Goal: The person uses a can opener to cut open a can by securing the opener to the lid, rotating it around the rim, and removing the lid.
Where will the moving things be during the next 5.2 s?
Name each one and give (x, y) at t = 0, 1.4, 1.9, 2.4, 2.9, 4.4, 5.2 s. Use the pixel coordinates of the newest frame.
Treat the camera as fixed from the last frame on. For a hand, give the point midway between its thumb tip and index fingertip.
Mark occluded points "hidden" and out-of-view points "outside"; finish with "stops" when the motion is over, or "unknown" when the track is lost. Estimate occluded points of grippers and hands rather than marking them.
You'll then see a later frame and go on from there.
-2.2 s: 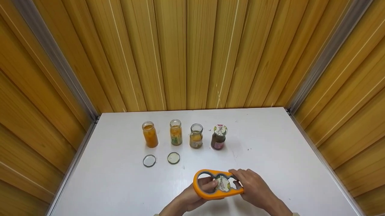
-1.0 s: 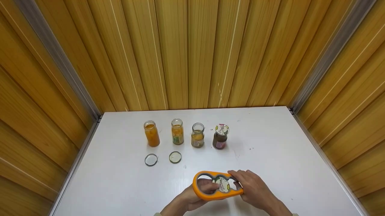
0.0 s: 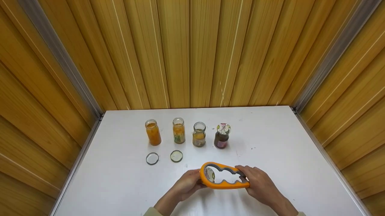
orange and gray jar opener: (224, 176) (229, 176) (232, 176) (241, 167) (251, 159) (247, 152) (229, 159)
patterned jar lid with white underside: (209, 175) (199, 157) stops
glass jar with dark brown contents: (221, 140) (221, 140) (221, 140) (221, 140) (221, 140) (223, 154) (215, 176)
jar lid with pink and yellow pattern: (224, 128) (224, 128) (224, 128) (224, 128) (224, 128) (225, 146) (216, 170)
left hand: (213, 174) (203, 160) (203, 159) (209, 151) (219, 142) (230, 152) (222, 176)
right hand: (241, 175) (245, 177) (248, 178) (257, 172) (268, 169) (263, 162) (246, 166)

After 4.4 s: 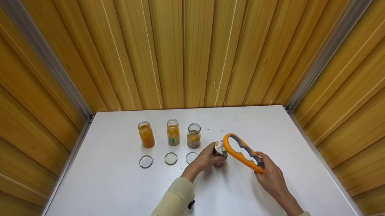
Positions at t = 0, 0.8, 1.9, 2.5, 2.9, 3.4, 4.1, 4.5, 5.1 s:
orange and gray jar opener: (243, 154) (224, 161) (209, 173) (209, 175) (209, 176) (210, 176) (209, 175) (211, 175) (212, 187)
glass jar with dark brown contents: (219, 156) (211, 179) (211, 185) hidden hidden hidden hidden hidden (213, 200)
jar lid with pink and yellow pattern: (221, 148) (212, 172) (213, 174) (212, 176) (212, 178) (213, 177) (213, 176) (214, 176) (215, 186)
left hand: (225, 153) (217, 178) (218, 182) (217, 181) (218, 182) (218, 184) (221, 184) (221, 184) (221, 194)
right hand: (259, 163) (241, 168) (231, 183) (227, 193) (230, 193) (231, 192) (232, 190) (233, 187) (231, 186)

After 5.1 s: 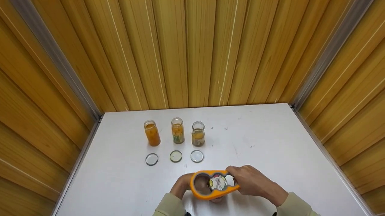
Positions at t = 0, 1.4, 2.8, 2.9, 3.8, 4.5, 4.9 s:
orange and gray jar opener: (216, 184) (245, 156) (263, 152) stops
glass jar with dark brown contents: (217, 196) (217, 185) (223, 139) (223, 137) (223, 133) (222, 135) (222, 138)
jar lid with pink and yellow pattern: (218, 182) (247, 157) (264, 154) (265, 153) (266, 153) (264, 153) (263, 153)
left hand: (225, 190) (224, 192) (229, 141) (228, 140) (228, 136) (224, 140) (220, 141)
right hand: (235, 182) (261, 160) (278, 161) stops

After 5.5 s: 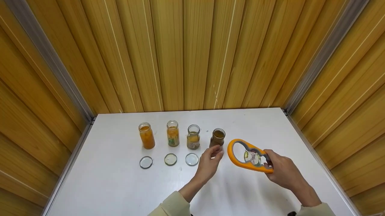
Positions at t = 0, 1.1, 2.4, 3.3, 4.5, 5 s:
orange and gray jar opener: (250, 156) (236, 167) (226, 182) (226, 183) (252, 166) (259, 162)
jar lid with pink and yellow pattern: (252, 157) (238, 169) (229, 182) (229, 185) (209, 165) (213, 155)
left hand: (225, 151) (230, 166) (228, 179) (230, 184) (211, 166) (215, 160)
right hand: (266, 162) (252, 172) (239, 184) (239, 185) (268, 174) (275, 171)

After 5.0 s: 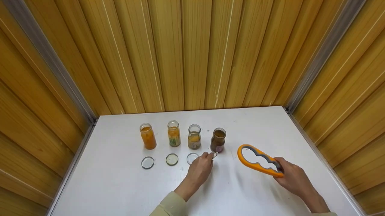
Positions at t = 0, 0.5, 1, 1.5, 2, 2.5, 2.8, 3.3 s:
left hand: (216, 160) (218, 157) (220, 162) (221, 165) (220, 164) (212, 163) (199, 164) unknown

